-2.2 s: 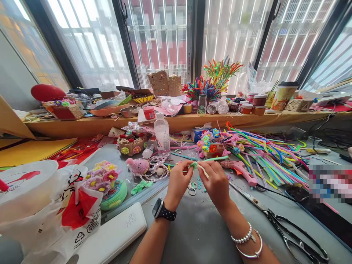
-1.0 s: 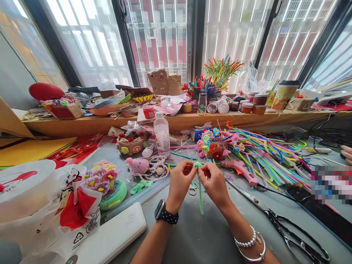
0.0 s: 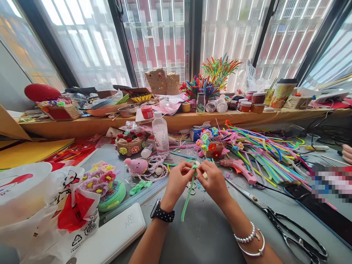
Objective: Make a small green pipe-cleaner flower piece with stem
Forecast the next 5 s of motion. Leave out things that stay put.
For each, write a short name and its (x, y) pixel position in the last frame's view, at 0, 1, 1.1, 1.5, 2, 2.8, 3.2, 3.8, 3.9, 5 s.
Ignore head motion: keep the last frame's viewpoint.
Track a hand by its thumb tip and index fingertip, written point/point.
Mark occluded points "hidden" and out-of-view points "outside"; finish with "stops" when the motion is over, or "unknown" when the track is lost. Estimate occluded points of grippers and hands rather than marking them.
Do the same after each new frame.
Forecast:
green pipe-cleaner flower with stem: (191, 183) (193, 184) (193, 184) (195, 182) (193, 181) (196, 180) (193, 183) (190, 180) (188, 180) (191, 163)
left hand: (197, 170)/(195, 170) (198, 167)/(196, 166) (198, 167)/(196, 167) (199, 170)/(197, 161) (199, 171)/(197, 166) (196, 167)/(192, 166) (194, 168)/(194, 165) (197, 170)/(195, 168) (198, 170)/(195, 168) (192, 165)/(194, 164)
right hand: (198, 170)/(199, 176) (200, 167)/(199, 167) (200, 167)/(199, 167) (204, 163)/(205, 160) (202, 165)/(203, 162) (200, 169)/(196, 162) (198, 170)/(192, 163) (201, 168)/(196, 164) (201, 168)/(196, 164) (202, 166)/(201, 161)

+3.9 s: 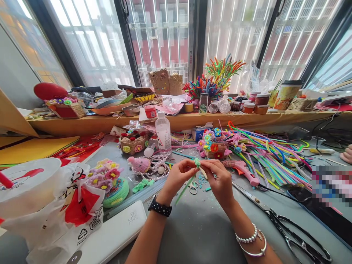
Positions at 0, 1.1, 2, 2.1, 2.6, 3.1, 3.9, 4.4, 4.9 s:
green pipe-cleaner flower with stem: (191, 179) (194, 163) (196, 156) (196, 156) (194, 156) (190, 160) stops
left hand: (201, 169)/(198, 168) (195, 164)/(197, 164) (197, 168)/(200, 166) (196, 168)/(199, 166) (197, 166)/(197, 165) (198, 168)/(200, 165) (193, 169)/(201, 165) (193, 172)/(201, 168) (191, 172)/(200, 169)
right hand: (204, 167)/(199, 164) (205, 166)/(203, 161) (202, 168)/(198, 166) (201, 168)/(198, 166) (202, 168)/(199, 167) (202, 168)/(199, 167) (199, 169)/(198, 170) (199, 169)/(200, 173) (199, 170)/(199, 175)

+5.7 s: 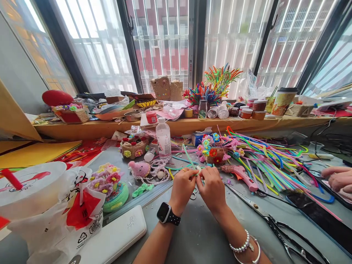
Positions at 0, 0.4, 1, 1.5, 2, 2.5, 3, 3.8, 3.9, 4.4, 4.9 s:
green pipe-cleaner flower with stem: (191, 161) (192, 160) (203, 176) (202, 176) (202, 172) (201, 170) (198, 174) (199, 170) (200, 170) (202, 170) (198, 173)
left hand: (194, 176)/(200, 172) (194, 175)/(201, 171) (201, 175)/(209, 181) (201, 169)/(210, 184) (198, 167)/(203, 176) (193, 167)/(196, 168) (189, 163)/(202, 175) (187, 162)/(187, 177) (185, 161)/(183, 176) stops
right hand: (200, 174)/(200, 180) (200, 175)/(201, 180) (204, 167)/(200, 173) (203, 167)/(201, 175) (206, 165)/(203, 170) (206, 166)/(202, 170) (202, 169)/(202, 177) (206, 166)/(203, 167) (207, 165)/(205, 166) (213, 163)/(211, 164) (217, 163)/(215, 165)

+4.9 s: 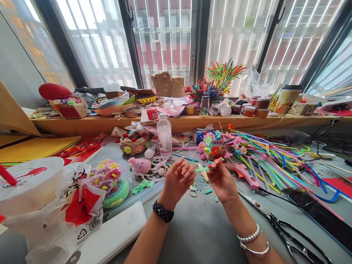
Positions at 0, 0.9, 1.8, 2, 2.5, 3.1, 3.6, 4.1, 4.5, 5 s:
green pipe-cleaner flower with stem: (200, 170) (182, 160) (166, 157) (159, 152) (165, 160) (164, 161) (193, 155) (192, 156) (187, 156) (177, 147)
short yellow pipe cleaner: (169, 166) hidden hidden hidden hidden (171, 162) (206, 161) (207, 165) (205, 165) (196, 161)
left hand: (185, 158)/(184, 173) (175, 154)/(184, 149) (180, 165)/(178, 171) (168, 164)/(169, 160) (176, 171)/(171, 170) (172, 171)/(171, 172) (199, 173)/(198, 173) (199, 173)/(199, 175) (195, 170)/(195, 173) (183, 157)/(183, 165)
right hand: (220, 160)/(218, 163) (217, 162)/(215, 161) (213, 162)/(212, 166) (213, 162)/(212, 165) (198, 168)/(196, 176) (193, 172)/(192, 180) (203, 165)/(201, 168) (215, 161)/(214, 161) (218, 161)/(217, 159) (208, 163)/(208, 166)

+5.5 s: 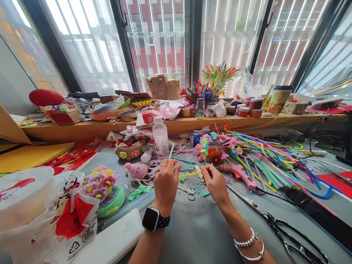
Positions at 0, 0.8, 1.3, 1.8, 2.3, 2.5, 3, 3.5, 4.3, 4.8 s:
green pipe-cleaner flower with stem: (171, 153) (189, 155) (189, 157) (190, 157) (188, 159) (188, 159) (195, 162) stops
left hand: (180, 165)/(178, 164) (190, 172)/(195, 171) (191, 172)/(192, 173) (193, 173)/(194, 174) (191, 173)/(193, 175) (192, 174)/(193, 176) (197, 176)/(196, 178) (196, 174)/(196, 177) (197, 175)/(196, 175) (198, 176)/(196, 180)
right hand: (202, 167)/(202, 174) (198, 176)/(196, 178) (202, 167)/(198, 171) (197, 173)/(196, 176) (195, 173)/(197, 176) (196, 174)/(197, 180) (199, 170)/(199, 177) stops

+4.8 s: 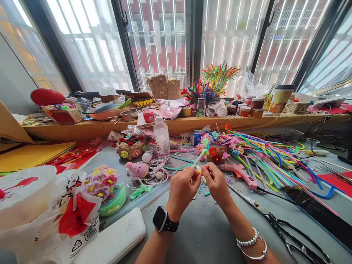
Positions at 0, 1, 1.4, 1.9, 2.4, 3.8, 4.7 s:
green pipe-cleaner flower with stem: (197, 160) (187, 158) (180, 155) (177, 154) (173, 153) (175, 154) (182, 153)
short yellow pipe cleaner: (198, 171) (188, 179) (183, 175) (184, 172) (182, 169) (186, 167) (188, 168)
large black-handled scissors: (272, 220) (272, 220) (272, 221) (273, 222) (271, 230) (204, 201) (202, 207)
left hand: (199, 175)/(198, 179) (194, 170)/(193, 173) (187, 167)/(187, 168) (185, 166)/(186, 166) (183, 164)/(184, 166) (183, 167)/(186, 166) (186, 170)/(187, 172)
right hand: (203, 168)/(203, 176) (212, 162)/(210, 168) (273, 223)/(270, 217) (300, 246)/(290, 236) outside/(281, 261) (202, 217)/(209, 221) (199, 216)/(209, 228)

